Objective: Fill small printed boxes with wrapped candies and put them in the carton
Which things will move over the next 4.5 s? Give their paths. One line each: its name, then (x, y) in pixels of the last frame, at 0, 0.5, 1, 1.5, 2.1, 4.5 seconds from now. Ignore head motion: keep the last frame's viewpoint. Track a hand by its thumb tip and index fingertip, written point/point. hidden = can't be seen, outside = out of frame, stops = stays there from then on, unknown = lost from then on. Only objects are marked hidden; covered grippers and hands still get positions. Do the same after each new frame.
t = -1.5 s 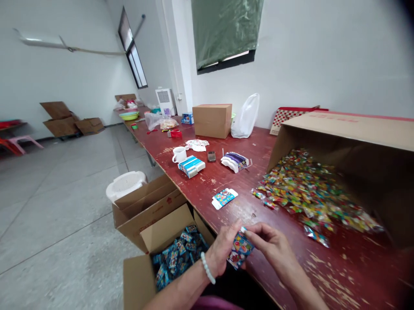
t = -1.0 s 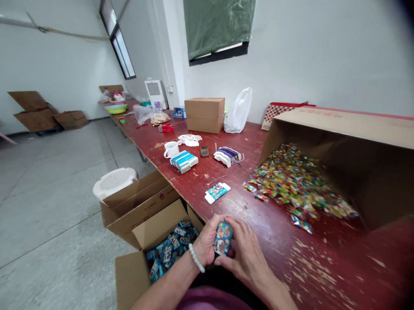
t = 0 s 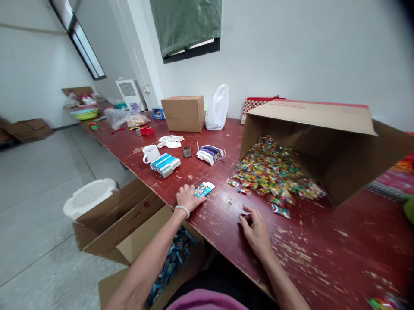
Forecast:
small blue printed box: (203, 189) (206, 190) (212, 238) (214, 240) (212, 248) (219, 233)
left hand: (206, 196)/(197, 188) (207, 200)/(200, 187) (218, 245)/(229, 245) (218, 258)/(234, 245) (222, 252)/(231, 251) (222, 236)/(214, 219)
right hand: (242, 216)/(242, 208) (240, 214)/(241, 207) (228, 218)/(224, 219) (218, 233)/(214, 217) (226, 237)/(220, 234) (224, 224)/(227, 212)

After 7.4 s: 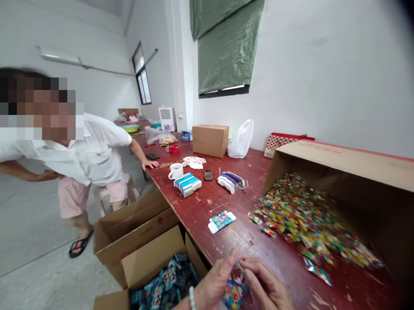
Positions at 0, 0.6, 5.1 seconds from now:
small blue printed box: (235, 286) (239, 261) hidden
left hand: (233, 247)/(252, 261) (249, 262)/(239, 244) unknown
right hand: (244, 275)/(238, 270) (323, 267)/(330, 263) unknown

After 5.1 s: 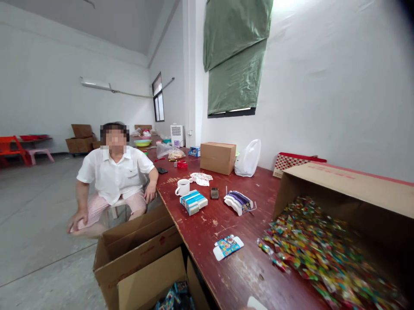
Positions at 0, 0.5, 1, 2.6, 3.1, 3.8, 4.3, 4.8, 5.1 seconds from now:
small blue printed box: (228, 246) (228, 246) (228, 246) (228, 246) (232, 242) (238, 255) outside outside outside

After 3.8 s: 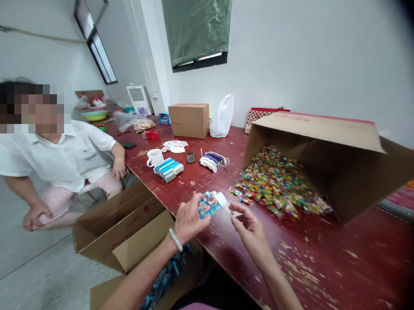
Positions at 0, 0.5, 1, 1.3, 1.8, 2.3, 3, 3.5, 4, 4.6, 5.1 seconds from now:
small blue printed box: (210, 205) (211, 245) (206, 252) (205, 255) (212, 240) (209, 240) (212, 241) (216, 243) (216, 261) (215, 265) (212, 256)
left hand: (208, 215)/(204, 199) (216, 258)/(216, 242) (215, 276)/(218, 261) (216, 282)/(216, 263) (222, 257)/(219, 252) (226, 275)/(218, 256) (225, 247)/(225, 242) (220, 247)/(211, 218) (220, 237)/(219, 235) (219, 243)/(210, 232) (209, 225)/(226, 252)
right hand: (230, 214)/(228, 206) (218, 231)/(219, 231) (220, 255)/(217, 250) (215, 262)/(209, 263) (217, 238)/(217, 228) (216, 248)/(217, 242) (219, 231)/(218, 231) (223, 235)/(225, 222) (224, 237)/(224, 241) (223, 240)/(225, 243) (222, 241)/(230, 225)

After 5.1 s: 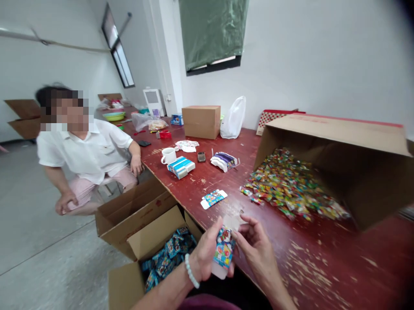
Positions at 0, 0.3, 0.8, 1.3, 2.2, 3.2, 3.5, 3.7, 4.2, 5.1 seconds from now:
small blue printed box: (224, 247) (225, 248) (225, 251) (228, 254) (225, 224) (234, 249) (229, 240) (229, 238) (223, 235) (222, 246)
wrapped candy: (257, 201) (257, 201) (257, 201) (257, 201) (254, 201) (237, 218) (236, 223) (235, 219) hidden hidden
left hand: (222, 218)/(238, 244) (222, 219)/(238, 240) (224, 220)/(237, 226) (228, 224)/(244, 229) (229, 219)/(221, 208) (241, 262)/(244, 240) (238, 255)/(237, 234) (237, 252)/(239, 229) (220, 210)/(233, 221) unknown
right hand: (235, 232)/(242, 220) (233, 233)/(236, 237) (233, 233)/(231, 240) (233, 229)/(235, 238) (254, 205)/(250, 201) (243, 214)/(244, 212) (241, 223)/(241, 219) (240, 216)/(240, 214) (240, 225)/(238, 220) (230, 235)/(227, 234)

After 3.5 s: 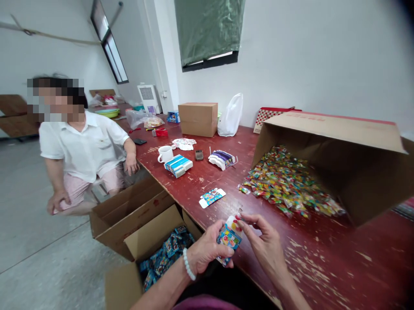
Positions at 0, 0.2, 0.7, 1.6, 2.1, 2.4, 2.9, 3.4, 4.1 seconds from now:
small blue printed box: (228, 239) (228, 238) (222, 234) (222, 246) (222, 248) (218, 246) (213, 243) hidden hidden
small blue printed box: (212, 197) (212, 197) (212, 197) (212, 197) (212, 197) (212, 197) (212, 197) (212, 197) (222, 226)
left hand: (237, 255)/(236, 233) (236, 252)/(238, 228) (219, 209)/(232, 219) unknown
right hand: (240, 222)/(240, 218) (239, 215)/(239, 213) (239, 224)/(237, 219) (229, 235)/(226, 233) (228, 231)/(229, 235) unknown

